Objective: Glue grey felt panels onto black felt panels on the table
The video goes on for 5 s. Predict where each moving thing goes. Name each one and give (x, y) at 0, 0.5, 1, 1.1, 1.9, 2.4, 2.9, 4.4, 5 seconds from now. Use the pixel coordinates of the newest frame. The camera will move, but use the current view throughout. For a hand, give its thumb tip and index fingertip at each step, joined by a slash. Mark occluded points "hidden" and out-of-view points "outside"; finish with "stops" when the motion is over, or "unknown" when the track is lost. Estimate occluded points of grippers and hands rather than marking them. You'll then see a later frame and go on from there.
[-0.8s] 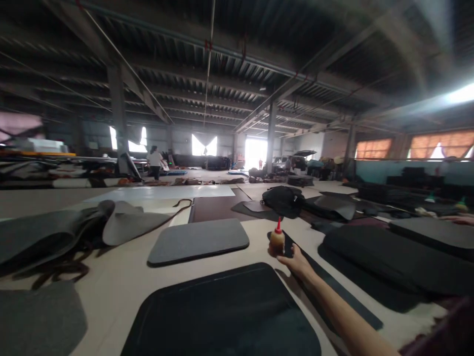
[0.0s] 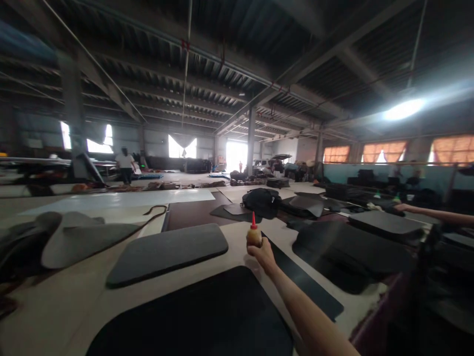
glue bottle with red nozzle: (252, 262) (249, 282) (264, 300) (265, 298) outside outside outside outside outside

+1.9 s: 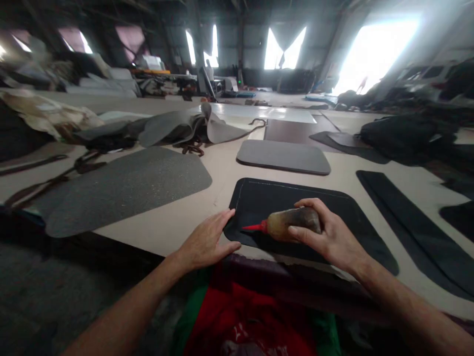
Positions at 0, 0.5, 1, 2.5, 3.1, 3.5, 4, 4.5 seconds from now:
glue bottle with red nozzle: (285, 224) (265, 222) (258, 219) (257, 214) (253, 213) (272, 213) (304, 216) (376, 229)
left hand: (236, 242)/(234, 212) (235, 238)/(236, 218) (234, 240)/(234, 226) stops
right hand: (290, 227)/(296, 212) (268, 225)/(273, 210) (263, 220)/(265, 210) (264, 217)/(266, 205) (256, 217)/(259, 205) (275, 216)/(280, 206) (307, 217)/(311, 207) (381, 231)/(386, 221)

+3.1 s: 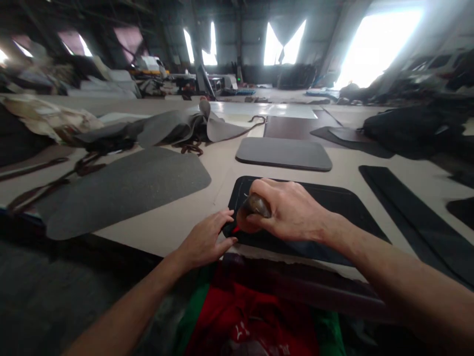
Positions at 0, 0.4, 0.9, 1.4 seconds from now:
glue bottle with red nozzle: (250, 212) (270, 212) (304, 214) (378, 226)
right hand: (253, 216)/(257, 204) (274, 214)/(278, 204) (307, 215)/(310, 204) (384, 228)/(389, 218)

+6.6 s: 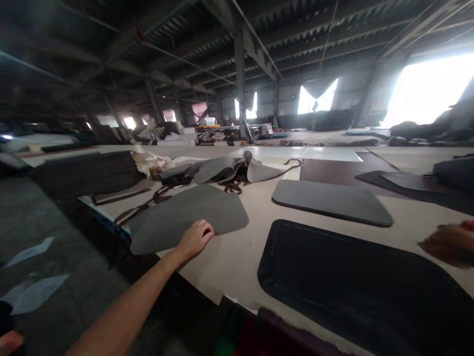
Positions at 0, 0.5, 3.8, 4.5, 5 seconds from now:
grey felt panel: (190, 216) (186, 216) (336, 267) (336, 269) (366, 286)
left hand: (213, 232)/(211, 236) (209, 225)/(208, 229) (276, 237)/(265, 239) (276, 240)/(266, 241) (277, 238)/(272, 246)

